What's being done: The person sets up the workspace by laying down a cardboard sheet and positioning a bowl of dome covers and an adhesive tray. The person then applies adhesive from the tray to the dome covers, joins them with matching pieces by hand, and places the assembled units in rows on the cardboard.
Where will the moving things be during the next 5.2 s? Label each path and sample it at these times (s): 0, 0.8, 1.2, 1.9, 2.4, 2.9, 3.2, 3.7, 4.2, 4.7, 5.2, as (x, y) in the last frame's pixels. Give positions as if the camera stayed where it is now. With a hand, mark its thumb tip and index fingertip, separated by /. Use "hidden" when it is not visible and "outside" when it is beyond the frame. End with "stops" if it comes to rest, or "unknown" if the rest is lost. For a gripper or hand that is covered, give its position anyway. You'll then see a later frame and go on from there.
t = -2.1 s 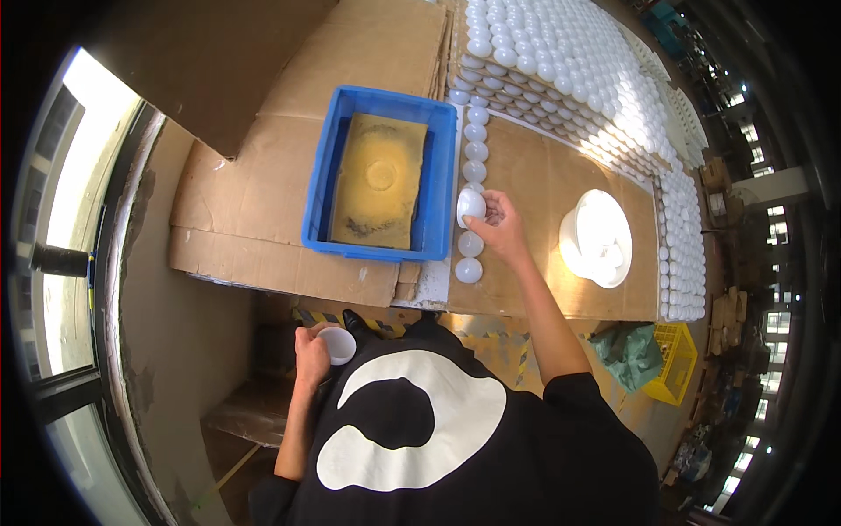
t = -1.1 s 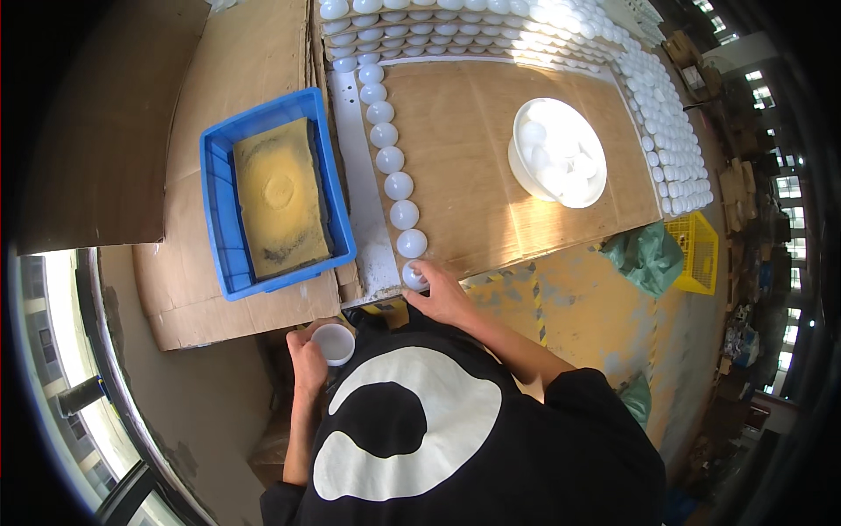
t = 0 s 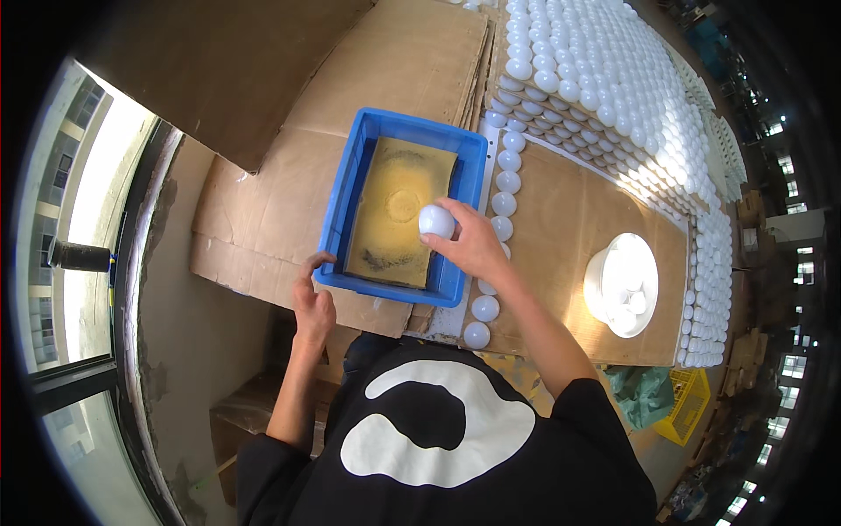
white dome cover: (436, 222) (401, 207) (412, 196) (539, 155) stops
left hand: (322, 294)/(330, 261) (335, 253)/(347, 229) (340, 255)/(343, 246) (315, 267)/(327, 238) (314, 267)/(325, 240) (323, 228)/(328, 224) (302, 241)/(311, 230) (419, 334)/(421, 328) (432, 351)/(440, 339) (439, 357)/(446, 347) (453, 354)/(460, 345)
right hand: (429, 237)/(438, 204) (404, 222)/(405, 195) (413, 208)/(422, 183) (535, 157)/(549, 150) (525, 162)/(541, 157) (453, 249)/(463, 249) (455, 260)/(469, 246) (628, 296)/(632, 289) (609, 274)/(623, 266) stops

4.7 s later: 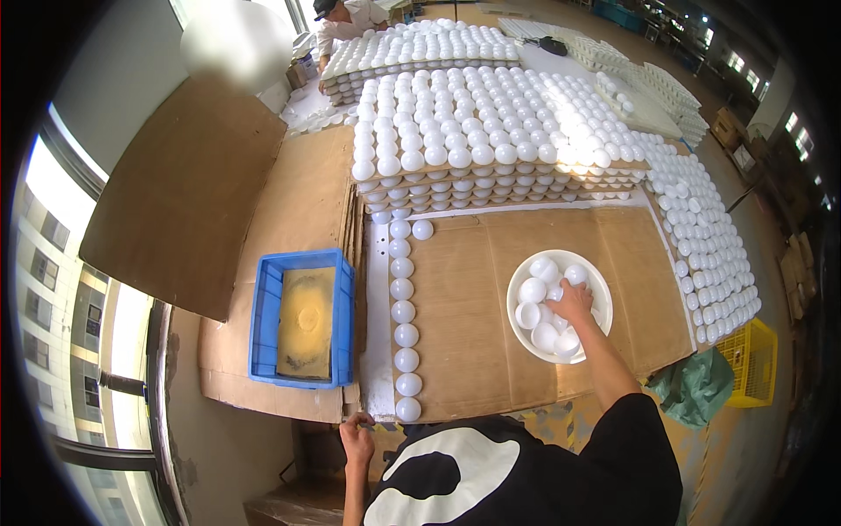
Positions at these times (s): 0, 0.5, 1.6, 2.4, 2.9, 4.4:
left hand: (363, 432)/(370, 424) (374, 429)/(382, 420) (376, 414)/(383, 410) (378, 419)/(386, 410) (381, 414)/(390, 407) (383, 409)/(394, 401)
right hand: (550, 304)/(565, 283) (551, 308)/(563, 284) (548, 321)/(554, 298) (559, 325)/(562, 298) (561, 343)/(573, 309) (566, 318)/(579, 284)

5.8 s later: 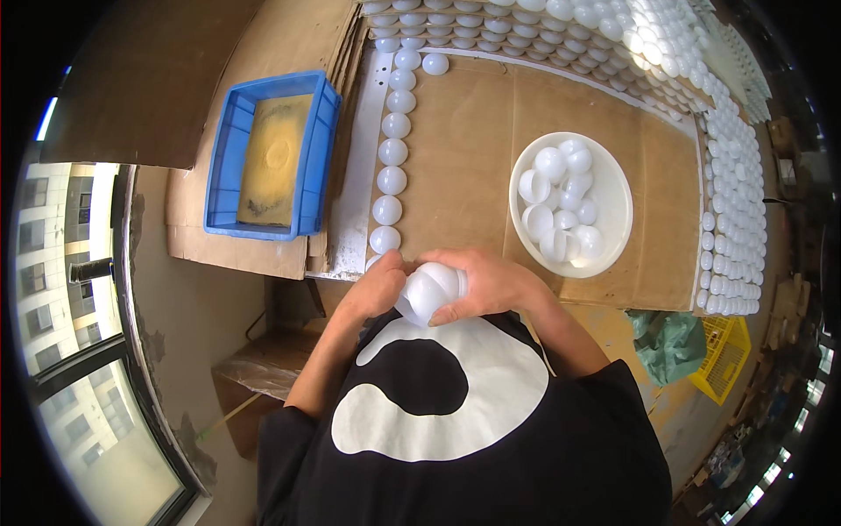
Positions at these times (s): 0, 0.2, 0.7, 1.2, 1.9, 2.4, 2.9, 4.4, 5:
white dome cover: (453, 283) (441, 292) (435, 306) (336, 358) (251, 268) (279, 156) (276, 155) (428, 85) (428, 85)
white dome cover: (440, 285) (431, 295) (412, 316) (305, 371) (241, 376) (221, 365) (226, 360) (268, 342) (264, 321)
white dome cover: (430, 291) (421, 300) (404, 320) (319, 362) (265, 371) (254, 369) (258, 364) (291, 342) (278, 361)
white dome cover: (419, 299) (412, 308) (391, 332) (312, 370) (262, 379) (252, 378) (254, 372) (284, 349) (273, 368)
white dome cover: (413, 305) (406, 314) (385, 339) (308, 375) (262, 384) (251, 384) (253, 378) (281, 355) (271, 374)
left hand: (397, 280)/(414, 278) (399, 284)/(413, 280) (377, 315)/(398, 313) (303, 363)/(328, 335) (254, 378)/(262, 352) (227, 379)/(264, 348) (230, 372)/(267, 343) (272, 343)/(287, 323) (263, 368)/(270, 347)
right hand: (437, 325)/(419, 267) (428, 330)/(416, 270) (431, 337)/(407, 296) (333, 376)/(329, 333) (264, 264)/(260, 232) (292, 159)/(279, 140) (286, 160)/(282, 138) (306, 338)/(300, 298) (278, 309)/(279, 284)

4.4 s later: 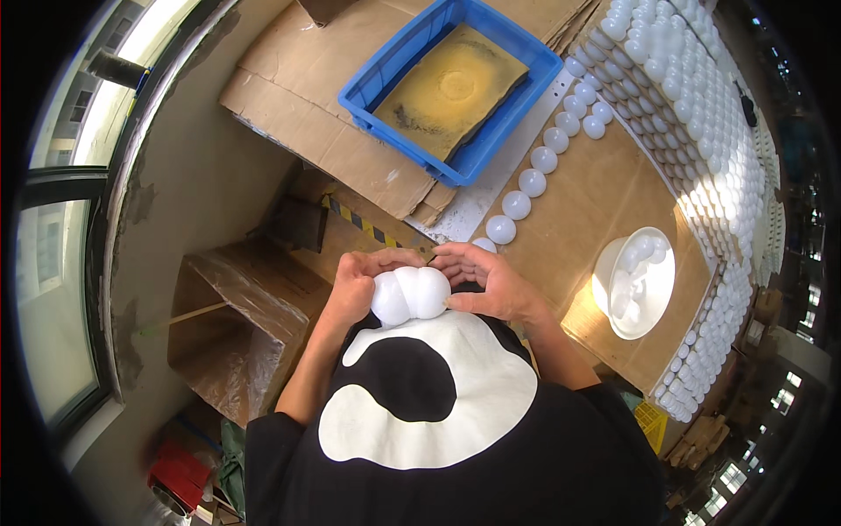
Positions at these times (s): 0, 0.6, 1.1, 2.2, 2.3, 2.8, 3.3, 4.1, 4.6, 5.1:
white dome cover: (431, 292) (428, 254) (459, 84) (588, 135) (589, 153) (581, 143) stops
white dome cover: (410, 293) (334, 319) (337, 321) (393, 285) (406, 279) (430, 271) (415, 282) (441, 121) (445, 85) (460, 76)
white dome cover: (393, 297) (346, 310) (342, 322) (372, 298) (376, 294) (393, 291) (410, 294) (360, 310) (355, 324) (361, 314)
white dome cover: (385, 302) (339, 315) (336, 329) (364, 302) (368, 297) (385, 294) (401, 299) (355, 317) (350, 332) (356, 320)
left hand: (380, 283)/(411, 268) (329, 304)/(358, 283) (322, 312)/(349, 299) (355, 280)/(382, 272) (361, 278)/(388, 267) (379, 278)/(403, 267) (387, 287)/(416, 268) (345, 317)/(369, 295) (342, 330)/(361, 310) (346, 309)/(370, 303)
right hand: (451, 300)/(442, 249) (438, 253)/(429, 222) (458, 97)/(460, 69) (577, 135)/(592, 125) (581, 152)/(597, 143) (575, 147)/(592, 136) (448, 280)/(438, 244) (456, 131)/(466, 102) (457, 95)/(454, 71) (467, 83)/(474, 61)

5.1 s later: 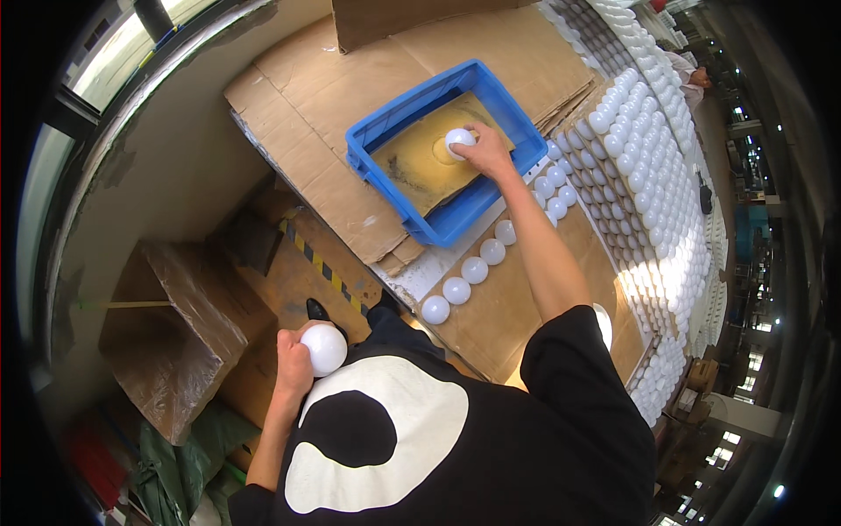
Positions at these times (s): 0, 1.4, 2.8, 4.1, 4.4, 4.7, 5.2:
white dome cover: (459, 143) (531, 232) stops
white dome cover: (323, 348) (352, 329) (361, 275) (442, 145) (441, 148) (444, 146) (551, 238)
white dome cover: (317, 354) (343, 334) (297, 292) (308, 348) (300, 354) (299, 343) (312, 330)
left hand: (311, 342)/(330, 339) (337, 331)/(359, 318) (290, 266)/(296, 265) (298, 349)/(319, 341) (288, 352)/(309, 344) (289, 343)/(310, 338) (302, 328)/(324, 323)
right hand: (458, 149)/(469, 129) (527, 237)/(546, 228) (358, 289)/(359, 252) (439, 157)/(448, 132) (441, 161)/(449, 135) (442, 155)/(453, 133) (546, 237)/(558, 234)

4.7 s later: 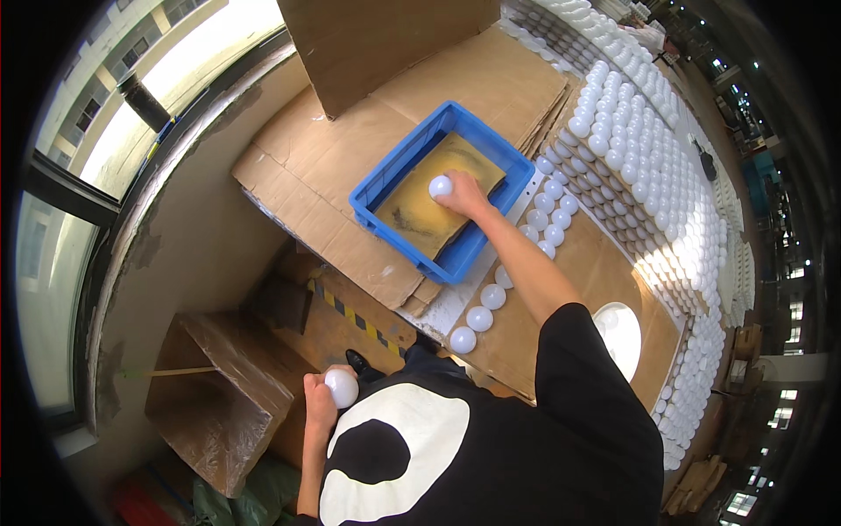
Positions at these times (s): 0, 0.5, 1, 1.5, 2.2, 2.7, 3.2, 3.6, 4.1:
white dome cover: (442, 188) (560, 251) (530, 268) stops
white dome cover: (340, 387) (347, 375) (368, 366) (368, 357) (445, 226) (441, 186) (457, 175) (534, 283) (521, 291)
left hand: (331, 388)/(350, 381) (342, 373)/(361, 367) (366, 358)/(373, 352) (357, 350)/(365, 341) (338, 385)/(348, 383) (340, 402)/(348, 399) (338, 395)/(355, 391) (339, 383)/(357, 381) (356, 369)/(371, 370)
right hand: (441, 197)/(447, 174) (553, 251)/(565, 245) (522, 275)/(541, 263) (416, 358)/(413, 317) (435, 246)/(447, 212) (439, 196)/(445, 170) (454, 182)/(466, 166) (528, 283)/(544, 272) (515, 296)/(535, 285)

